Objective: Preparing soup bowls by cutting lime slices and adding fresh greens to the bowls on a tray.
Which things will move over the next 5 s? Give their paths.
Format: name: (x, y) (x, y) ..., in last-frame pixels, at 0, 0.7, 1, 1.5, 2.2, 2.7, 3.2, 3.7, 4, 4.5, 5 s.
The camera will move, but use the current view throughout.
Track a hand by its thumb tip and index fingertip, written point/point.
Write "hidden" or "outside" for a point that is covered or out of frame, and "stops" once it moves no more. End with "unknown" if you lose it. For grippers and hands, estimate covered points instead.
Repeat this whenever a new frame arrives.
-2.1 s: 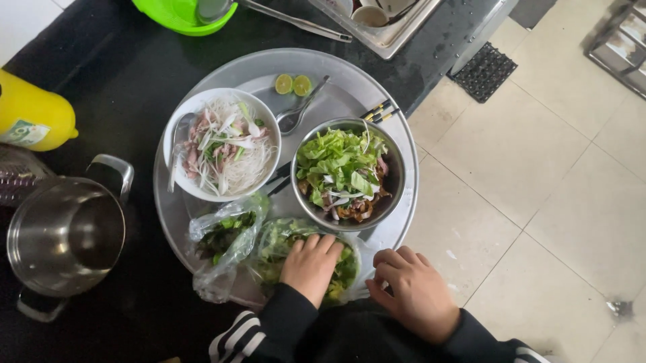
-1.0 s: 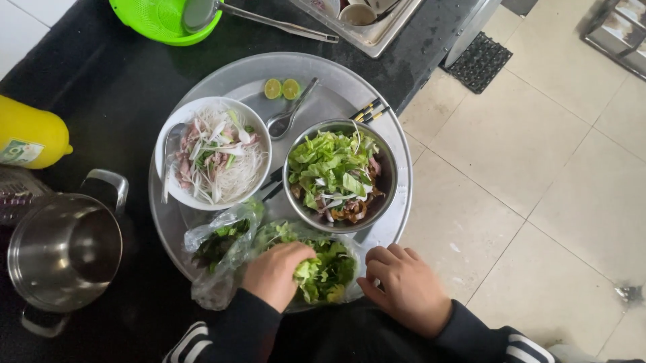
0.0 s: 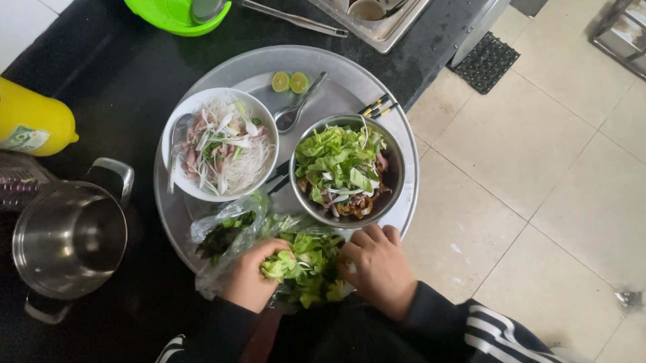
handful of chopped lettuce: (280, 265) (277, 257) (286, 255) (275, 251) (275, 249) (273, 247) (282, 251) (279, 249) (273, 216) (342, 139) (343, 137)
left hand: (271, 277)/(292, 256) (281, 268)/(291, 247) (287, 269)/(297, 246) (282, 267)/(288, 244) (287, 263)/(286, 241) (285, 260)/(282, 240) (290, 262)/(285, 242) (287, 259)/(284, 234) (276, 231)/(276, 201) (335, 152)/(330, 123) (324, 156)/(319, 121)
right hand: (342, 262)/(347, 257) (328, 282)/(327, 269) (314, 281)/(310, 256) (356, 271)/(348, 256) (344, 274)/(343, 269) (340, 275)/(336, 253) (303, 296)/(304, 224) (311, 275)/(303, 229) (300, 234)/(294, 209) (364, 145)/(355, 126) (367, 150)/(367, 125)

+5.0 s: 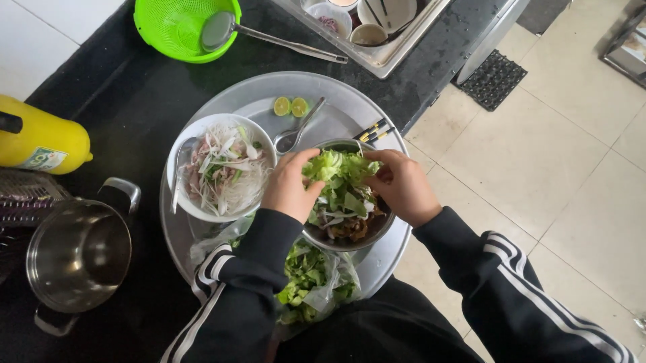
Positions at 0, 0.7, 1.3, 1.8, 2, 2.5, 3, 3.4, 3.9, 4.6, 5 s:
left hand: (320, 184)/(316, 151) (327, 158)/(330, 152) (336, 155)/(340, 152) (315, 179)/(325, 163) (313, 189)/(324, 169) (303, 191)/(314, 166) (313, 187)/(326, 167) (306, 188)/(321, 161) (280, 280)/(268, 277) (249, 316)/(246, 287) (281, 333)/(301, 315)
right hand: (362, 179)/(363, 154) (372, 163)/(360, 145) (360, 169)/(346, 165) (353, 171)/(339, 161) (355, 180)/(343, 171) (358, 173)/(339, 165) (343, 175)/(329, 169) (350, 179)/(343, 172) (301, 337)/(308, 310) (362, 321)/(346, 303) (359, 333)/(349, 287)

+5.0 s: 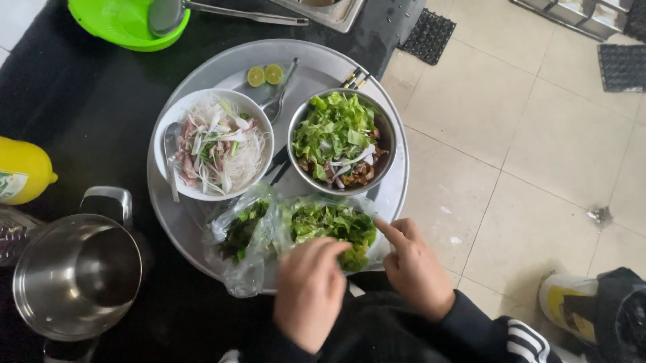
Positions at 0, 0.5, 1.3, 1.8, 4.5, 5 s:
clear plastic bag of chopped lettuce: (328, 230) (337, 233) (323, 236) (332, 238) (289, 226) (314, 233)
left hand: (331, 269)/(346, 246) (341, 250)/(347, 237) (296, 239)/(303, 230) (342, 237)/(339, 225) (297, 223)/(293, 222) (270, 251)/(271, 236)
right hand: (397, 256)/(376, 219) (394, 248)/(389, 216) (397, 244)/(387, 213) (383, 234)/(380, 215) (520, 213)/(513, 205) (362, 272)/(345, 270)

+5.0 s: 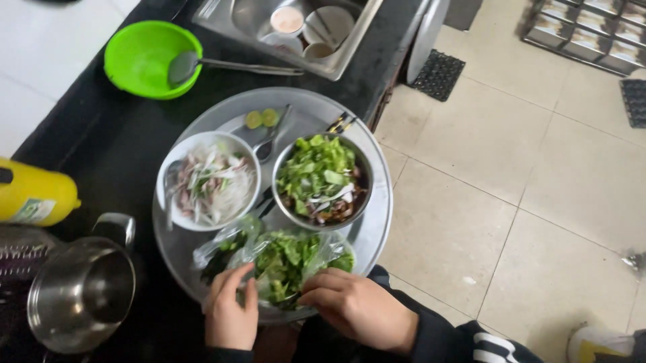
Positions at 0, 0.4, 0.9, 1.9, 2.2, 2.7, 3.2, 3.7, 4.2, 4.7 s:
clear plastic bag of chopped lettuce: (297, 264) (293, 256) (283, 267) (272, 273) (283, 268) (284, 271) (288, 274) (280, 265) (282, 271) (277, 271)
left hand: (248, 280)/(250, 265) (249, 278)/(257, 262) (244, 274)/(255, 259) (249, 280)/(257, 263) (282, 290)/(275, 278) (263, 280)/(261, 279) (259, 283)/(259, 260) (244, 291)/(253, 259) (232, 292)/(247, 264) (235, 289)/(248, 261)
right hand: (311, 305)/(301, 303) (277, 306)/(264, 299) (293, 287)/(292, 277) (288, 280)/(301, 284) (290, 289)/(306, 288) (306, 290)/(308, 287) (439, 290)/(456, 305) (256, 317)/(250, 303) (325, 298)/(295, 286) (295, 278)/(298, 274)

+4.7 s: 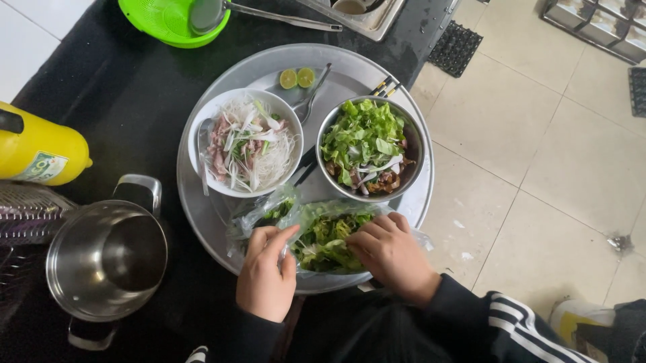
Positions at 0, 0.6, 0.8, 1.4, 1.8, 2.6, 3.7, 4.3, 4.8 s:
clear plastic bag of chopped lettuce: (333, 238) (329, 238) (329, 239) (342, 242) (348, 244) (348, 243) (350, 238) (354, 229) (357, 231)
small pale lettuce sprig: hidden hidden hidden hidden hidden (340, 249) (409, 118) (390, 114) (388, 122)
left hand: (284, 255)/(297, 227) (284, 251)/(303, 235) (287, 246)/(301, 228) (315, 247)/(318, 239) (332, 242)/(342, 230) (325, 256)/(331, 238) (324, 260)/(319, 239) (331, 267)/(322, 245) (340, 262)/(330, 242)
right hand: (347, 246)/(349, 242) (336, 249)/(338, 236) (340, 237)/(343, 235) (381, 213)/(375, 210) (383, 223)/(378, 212) (348, 253)/(349, 249) (419, 121)/(420, 112) (391, 132)/(384, 125) (385, 130)/(384, 128)

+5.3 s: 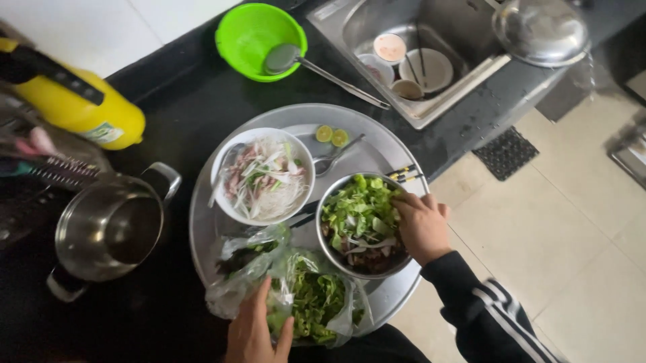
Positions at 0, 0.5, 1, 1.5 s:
left hand: (292, 320)/(269, 277) (290, 314)/(278, 288) (274, 312)/(274, 313) (270, 316)/(271, 317)
right hand: (402, 216)/(391, 202) (385, 261)/(373, 241) (359, 316)/(354, 306) (376, 303)/(372, 301)

